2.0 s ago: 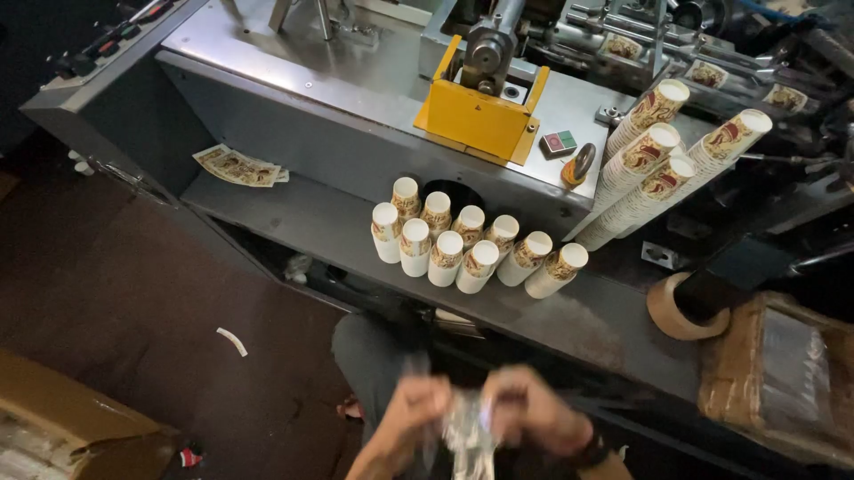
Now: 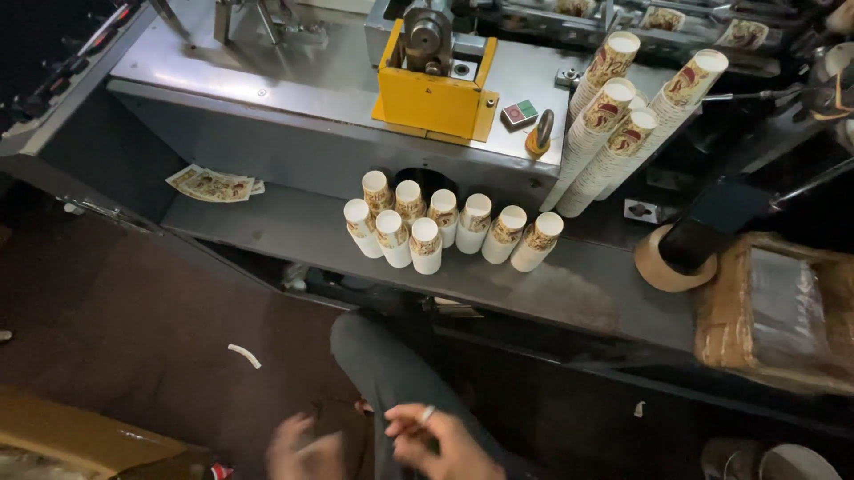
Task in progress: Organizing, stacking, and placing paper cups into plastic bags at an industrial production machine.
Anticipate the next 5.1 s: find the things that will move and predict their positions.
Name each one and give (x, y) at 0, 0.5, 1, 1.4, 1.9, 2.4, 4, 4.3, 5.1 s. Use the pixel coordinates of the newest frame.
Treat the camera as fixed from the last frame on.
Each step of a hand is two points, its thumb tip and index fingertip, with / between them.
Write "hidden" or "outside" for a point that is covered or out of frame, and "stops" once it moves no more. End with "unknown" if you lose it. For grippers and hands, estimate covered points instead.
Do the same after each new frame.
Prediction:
clear plastic bag: hidden (448, 408) (420, 421) (453, 385) (484, 362) (558, 283) hidden hidden hidden
short paper cup stack: (536, 243) (536, 243) (536, 243) (536, 243) (536, 243) (534, 289) hidden hidden hidden
tall paper cup stack: (587, 140) (587, 140) (587, 140) (587, 140) (587, 140) (587, 140) (606, 139) (585, 190) (481, 244)
right hand: (405, 430)/(395, 415) (452, 402)/(456, 416) (454, 398)/(436, 382) (483, 393)/(476, 412) (540, 389)/(532, 394) (539, 290)/(541, 267) (576, 149)/(622, 126) (546, 194)/(596, 159) (445, 271)/(455, 254)

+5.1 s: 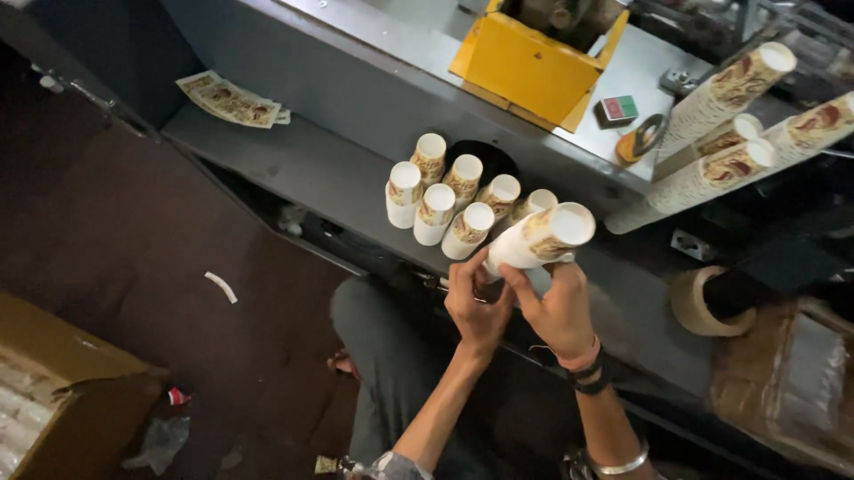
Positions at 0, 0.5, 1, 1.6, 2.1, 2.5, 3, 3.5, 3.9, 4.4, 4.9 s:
tall paper cup stack: (536, 240) (586, 230) (661, 249) (816, 236) (829, 172) hidden hidden hidden hidden hidden hidden
tall paper cup stack: (694, 187) (694, 187) (694, 187) (694, 187) (696, 196) (654, 250) (647, 270) (675, 292) (596, 278) (712, 300) (851, 215)
short paper cup stack: hidden hidden hidden hidden hidden hidden hidden hidden hidden (562, 287) (589, 260)
left hand: (513, 272)/(483, 249) (509, 274)/(468, 254) (496, 278)/(469, 258) (560, 317)/(550, 278) (574, 319)/(550, 262) (557, 308)/(531, 262) (537, 280)/(509, 258) (531, 300)/(511, 281) (565, 312)/(540, 282) (561, 310)/(530, 286) (585, 332)/(551, 273)
right hand: (506, 271)/(518, 251) (518, 252)/(551, 207) (564, 267)/(605, 227) (716, 224)/(780, 197) (689, 199)/(733, 193) (571, 284)/(594, 247) (536, 272)/(560, 234) (607, 306)/(644, 280) (554, 306)/(577, 286) (623, 300)/(675, 271) (752, 220)/(838, 198)

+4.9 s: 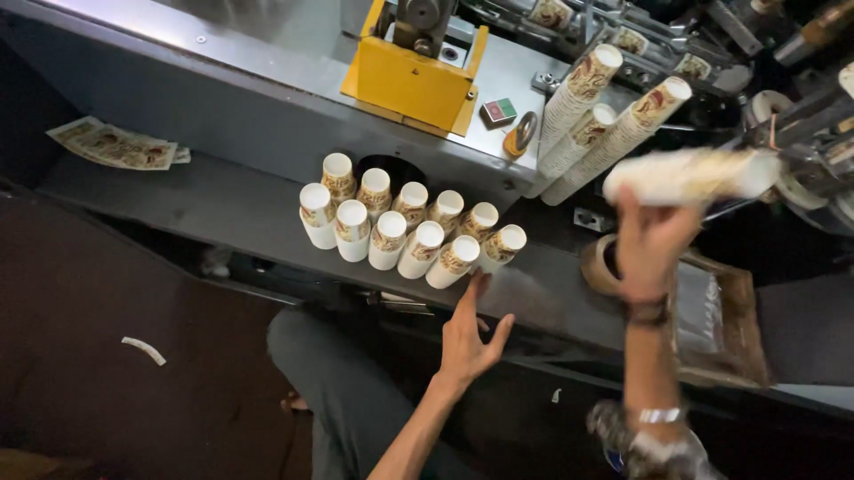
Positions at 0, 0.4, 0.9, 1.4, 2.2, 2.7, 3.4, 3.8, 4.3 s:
tall paper cup stack: (687, 177) (736, 83) hidden hidden hidden hidden hidden hidden hidden
tall paper cup stack: (621, 139) (618, 157) (644, 213) (603, 237) (588, 267) (634, 277) (593, 277) (576, 267) (530, 266)
short paper cup stack: hidden hidden hidden hidden (469, 277) (491, 275) (528, 250) (537, 243) (537, 243)
left hand: (511, 316)/(472, 268) (521, 321)/(484, 266) (519, 313)/(492, 266) (500, 306)/(474, 272) (491, 295)/(461, 274) (499, 306)/(469, 280) (516, 308)/(483, 266) (512, 309)/(489, 271) (492, 297)/(462, 275)
right hand: (619, 192)/(674, 165) (633, 144)/(707, 124) (577, 253)/(598, 230) (512, 291)/(524, 248) (493, 281)/(521, 235) (572, 285)/(611, 254) (556, 298)/(586, 264) (538, 288)/(563, 262) (486, 292)/(506, 256)

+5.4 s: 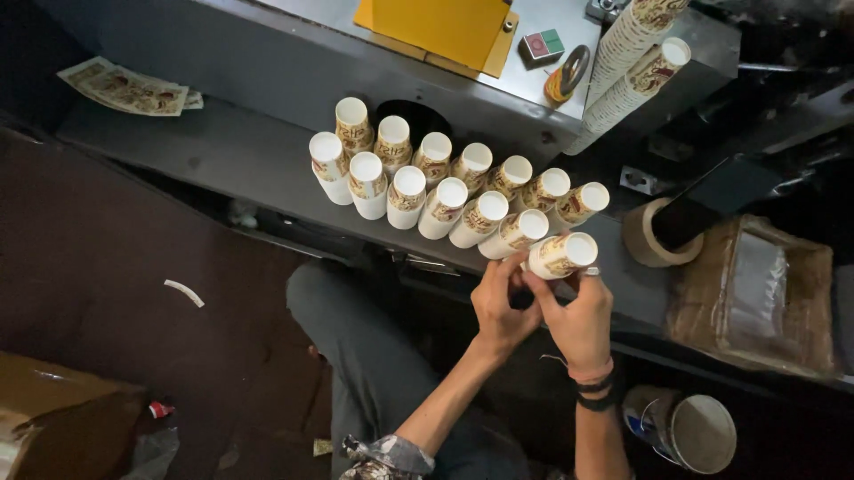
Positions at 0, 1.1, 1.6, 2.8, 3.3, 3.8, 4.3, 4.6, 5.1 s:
tall paper cup stack: (560, 256) (626, 266) (640, 301) (612, 245) (595, 253) (598, 232) stops
single printed paper cup: hidden (564, 252) (511, 311) (455, 294) (464, 312) (500, 337) hidden hidden hidden
left hand: (540, 274)/(522, 249) (552, 278)/(526, 248) (498, 320)/(502, 323) (438, 298)/(448, 295) (446, 302)/(455, 303) (485, 337)/(487, 338) (449, 312)/(462, 317) (450, 309)/(463, 312) (451, 303)/(464, 311)
right hand: (527, 276)/(562, 234) (583, 275)/(633, 237) (589, 305)/(631, 274) (582, 261)/(622, 221) (570, 260)/(603, 253) (499, 351)/(514, 325) outside outside unknown

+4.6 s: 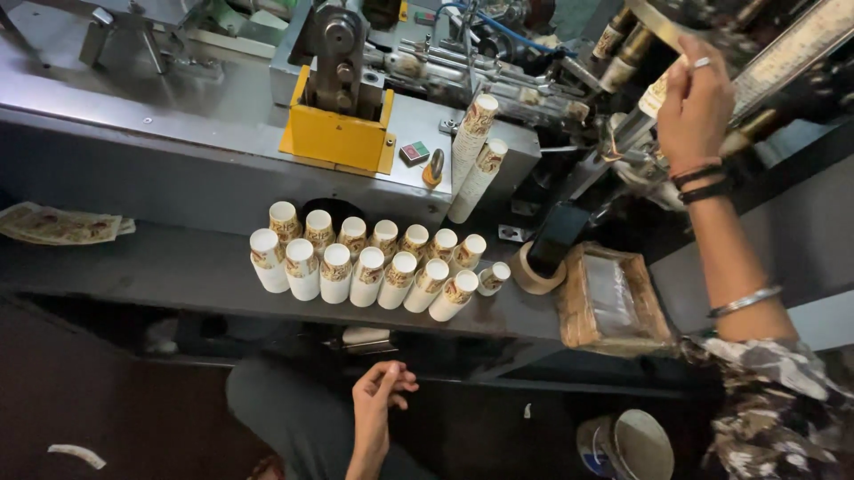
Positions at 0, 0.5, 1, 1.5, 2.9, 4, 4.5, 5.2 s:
tall paper cup stack: hidden outside (597, 212) (363, 400) (503, 284) (527, 283) (523, 290) (488, 299)
short paper cup stack: hidden hidden hidden hidden hidden (487, 290) (491, 265) (491, 265)
left hand: (394, 365)/(406, 367) (394, 362)/(407, 368) (380, 361)/(393, 363) (279, 372)/(287, 351) (429, 361)/(433, 347) (497, 335)/(470, 301) (497, 332)/(474, 306) (397, 359)/(400, 355)
right hand: (683, 72)/(681, 46) outside (750, 13)/outside (445, 388)/(415, 387) (475, 303)/(489, 283) (502, 296)/(522, 285) (510, 298)/(525, 286) (474, 305)/(491, 288)

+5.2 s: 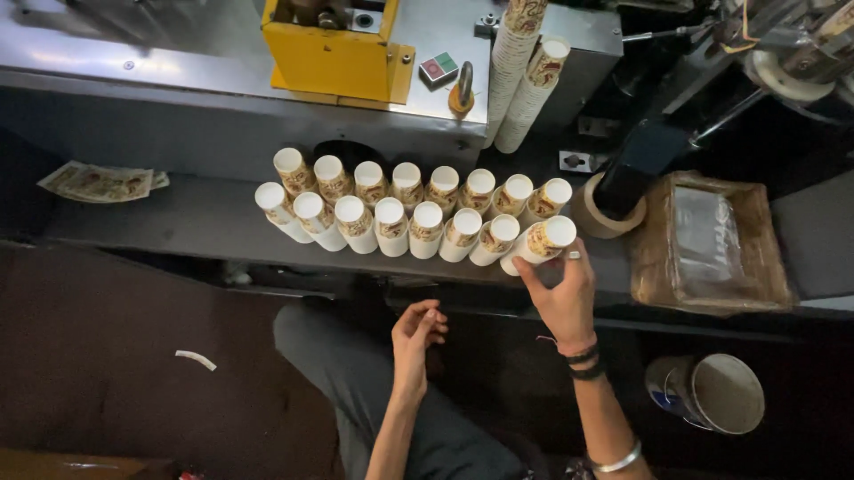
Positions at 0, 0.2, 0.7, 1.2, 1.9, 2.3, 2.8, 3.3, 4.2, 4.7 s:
clear plastic bag: hidden hidden hidden hidden hidden hidden (711, 217) (711, 214) (769, 219) (470, 360)
tall paper cup stack: (540, 244) (535, 242) (551, 229) (580, 225) (585, 246) (549, 162) stops
left hand: (431, 310)/(437, 304) (428, 311)/(436, 307) (422, 311)/(432, 308) (423, 311)/(431, 306) (425, 308)/(434, 306) (427, 306)/(436, 303) (429, 305)/(439, 302) (421, 310)/(432, 307) (408, 317)/(417, 313) (442, 380)/(429, 338)
right hand: (516, 259)/(542, 236) (506, 261)/(535, 235) (528, 252)/(551, 222) (548, 254)/(578, 212) (568, 264)/(600, 245) (574, 232)/(588, 208) (678, 242)/(710, 233) (689, 240)/(708, 241) (790, 225)/(795, 211) (488, 339)/(468, 344)

